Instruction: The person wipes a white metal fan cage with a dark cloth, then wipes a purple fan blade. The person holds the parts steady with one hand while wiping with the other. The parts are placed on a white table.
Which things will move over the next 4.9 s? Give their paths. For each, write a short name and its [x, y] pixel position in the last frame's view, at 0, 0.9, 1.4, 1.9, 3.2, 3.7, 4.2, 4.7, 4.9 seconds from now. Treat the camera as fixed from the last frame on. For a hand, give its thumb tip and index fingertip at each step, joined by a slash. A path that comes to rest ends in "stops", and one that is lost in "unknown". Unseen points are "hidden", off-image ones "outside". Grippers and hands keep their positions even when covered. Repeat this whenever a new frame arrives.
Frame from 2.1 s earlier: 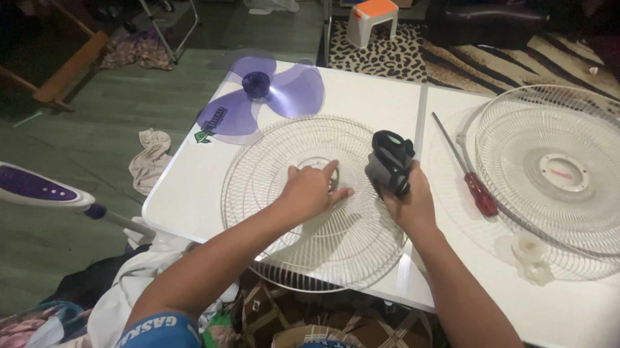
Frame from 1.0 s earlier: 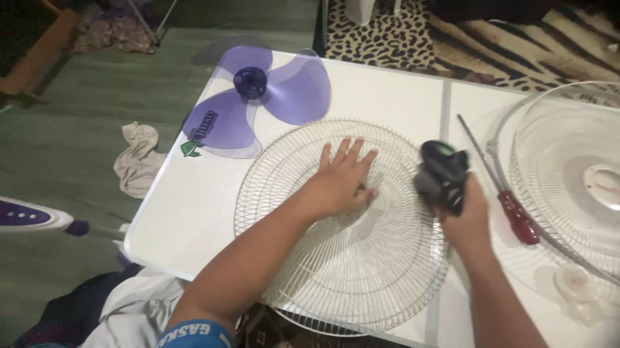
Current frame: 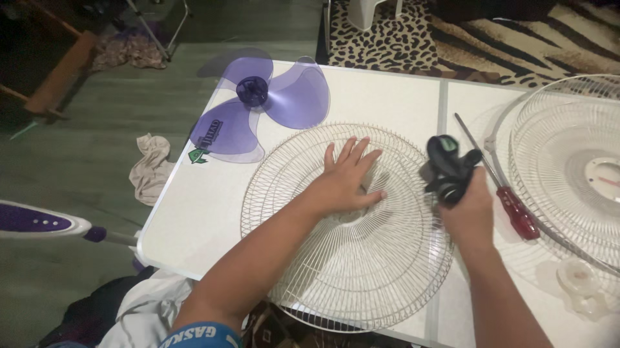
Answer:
dark grey cloth with black trim: [449, 171] [404, 199] [424, 183] [380, 221] [448, 163] [366, 211] [455, 160] [381, 193] [442, 168]
left hand: [383, 197]/[377, 150] [375, 197]/[377, 148] [365, 191]/[357, 141] [359, 179]/[356, 148] [370, 192]/[363, 142] [366, 193]/[364, 142] [370, 192]/[363, 142] [361, 197]/[363, 140] [371, 191]/[362, 141]
right hand: [435, 192]/[459, 173] [403, 211]/[415, 181] [426, 197]/[438, 168] [397, 225]/[401, 201] [445, 183]/[464, 175] [377, 229]/[395, 206] [442, 181]/[465, 168] [395, 210]/[408, 194] [431, 195]/[456, 174]

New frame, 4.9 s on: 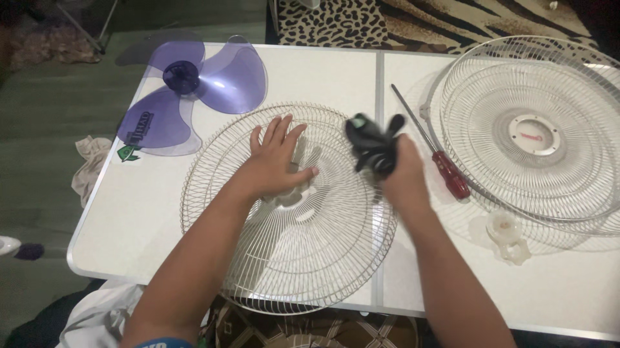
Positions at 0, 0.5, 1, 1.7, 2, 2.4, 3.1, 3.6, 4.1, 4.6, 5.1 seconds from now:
dark grey cloth with black trim: [374, 145] [309, 207] [344, 168] [360, 159] [355, 166] [356, 163] [307, 210] [382, 137] [356, 149] [295, 212] [388, 145]
white wire fan cage: [289, 205] [291, 209] [288, 214] [283, 212] [285, 215] [283, 218] [282, 214] [279, 214] [279, 213] [277, 218] [279, 212]
left hand: [312, 175]/[300, 126] [312, 175]/[303, 126] [292, 208]/[282, 189] [295, 212]/[274, 209] [301, 205]/[282, 197] [304, 207]/[279, 199] [315, 152]/[314, 126] [316, 152]/[314, 126] [315, 154]/[314, 127] [315, 156]/[312, 129] [318, 162]/[314, 128]
right hand: [367, 172]/[387, 149] [334, 205]/[338, 193] [350, 191]/[362, 167] [358, 180]/[373, 161] [355, 183]/[370, 165] [359, 182]/[371, 160] [324, 216]/[336, 193] [364, 160]/[384, 145] [347, 175]/[362, 151] [303, 223]/[314, 205] [377, 162]/[396, 149]

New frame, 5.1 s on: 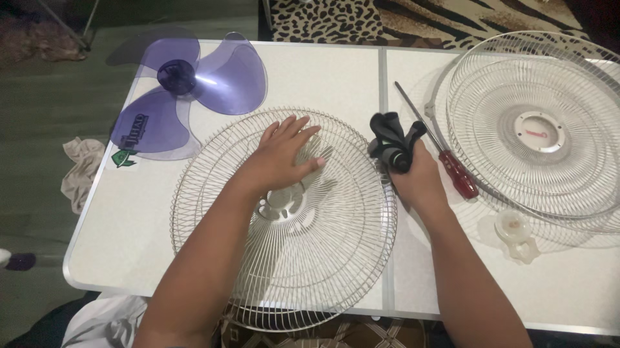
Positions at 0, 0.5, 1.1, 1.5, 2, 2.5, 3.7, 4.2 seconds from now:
dark grey cloth with black trim: [394, 143] [298, 203] [322, 174] [404, 149] [295, 213] [391, 146] [388, 142] [302, 228]
left hand: [323, 163]/[317, 128] [322, 165]/[317, 127] [312, 169]/[318, 125] [325, 163]/[318, 126] stops
right hand: [383, 161]/[402, 147] [314, 214]/[320, 197] [322, 197]/[333, 177] [395, 149]/[411, 158] [306, 224]/[317, 213] [382, 155]/[393, 152] [379, 162]/[396, 151] [319, 232]/[327, 222]

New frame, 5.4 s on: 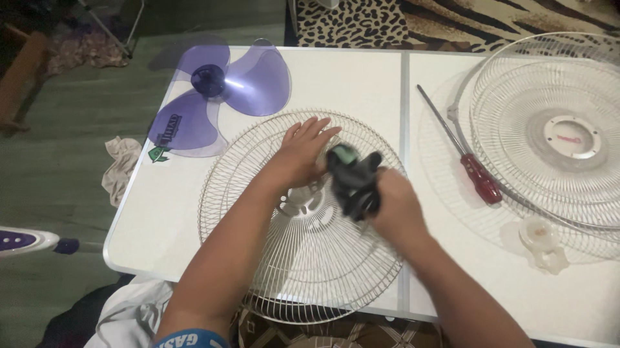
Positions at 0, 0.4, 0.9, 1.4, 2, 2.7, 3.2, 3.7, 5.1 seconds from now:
dark grey cloth with black trim: [354, 181] [412, 146] [319, 232] [415, 144] [336, 197] [412, 147] [394, 154] [388, 162] [347, 195]
white wire fan cage: [305, 213] [305, 213] [306, 213] [305, 214] [304, 214] [305, 216] [301, 222] [302, 230] [303, 219]
left hand: [334, 173]/[339, 128] [342, 163]/[339, 129] [342, 163]/[338, 128] [342, 163]/[338, 128] [336, 167]/[338, 127] [342, 166]/[336, 128] [308, 245]/[297, 199] [313, 268]/[312, 204] [340, 220]/[314, 190]
right hand: [357, 201]/[369, 183] [408, 163]/[421, 154] [330, 241]/[335, 218] [411, 163]/[421, 143] [346, 210]/[353, 191] [399, 164]/[418, 149] [394, 171]/[414, 161] [386, 182]/[407, 167] [354, 217]/[369, 193]

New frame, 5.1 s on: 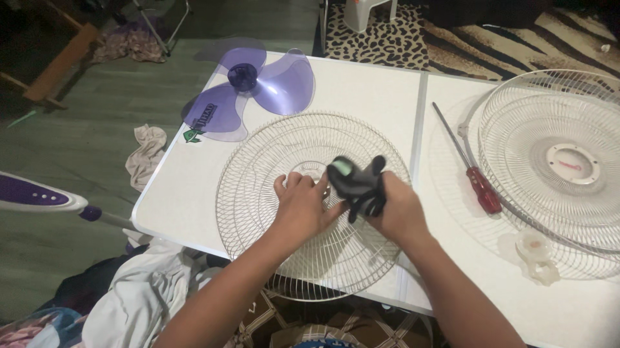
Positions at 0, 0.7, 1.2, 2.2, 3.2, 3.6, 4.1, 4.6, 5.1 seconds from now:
dark grey cloth with black trim: [356, 187] [370, 173] [414, 154] [421, 156] [398, 164] [390, 162] [375, 177] [424, 156] [332, 206]
left hand: [348, 207]/[327, 179] [338, 203]/[325, 181] [338, 200]/[324, 174] [340, 199]/[327, 176] [346, 209]/[338, 178] [342, 202]/[335, 177] [342, 202]/[335, 177] [343, 201]/[337, 175] [339, 212]/[337, 179]
right hand: [361, 208]/[377, 186] [373, 187]/[389, 174] [405, 171]/[418, 150] [416, 172]/[431, 159] [390, 185]/[402, 164] [385, 185]/[398, 159] [377, 196]/[394, 180] [417, 176]/[435, 161] [350, 212]/[359, 200]

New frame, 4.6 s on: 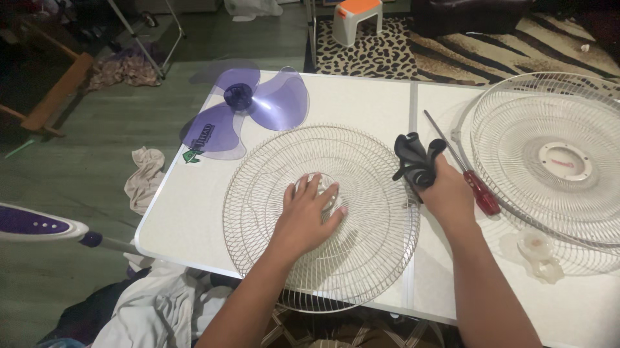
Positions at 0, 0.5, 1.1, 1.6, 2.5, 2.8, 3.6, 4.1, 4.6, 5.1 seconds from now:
dark grey cloth with black trim: [418, 161] [333, 216] [415, 161] [343, 205] [413, 164] [341, 214] [402, 164] [371, 182] [421, 158] [364, 191]
left hand: [343, 211]/[335, 185] [339, 221]/[335, 189] [339, 209]/[335, 185] [333, 218]/[334, 183] [331, 209]/[334, 185] [332, 216]/[333, 185] [331, 209]/[333, 185] [331, 210]/[333, 187] [330, 210]/[333, 185] [334, 214]/[333, 188]
right hand: [412, 181]/[429, 165] [350, 221]/[358, 208] [413, 178]/[425, 162] [353, 218]/[363, 202] [407, 182]/[422, 166] [348, 223]/[360, 207] [399, 184]/[414, 172] [371, 202]/[381, 181] [413, 173]/[427, 162] [369, 203]/[381, 190]

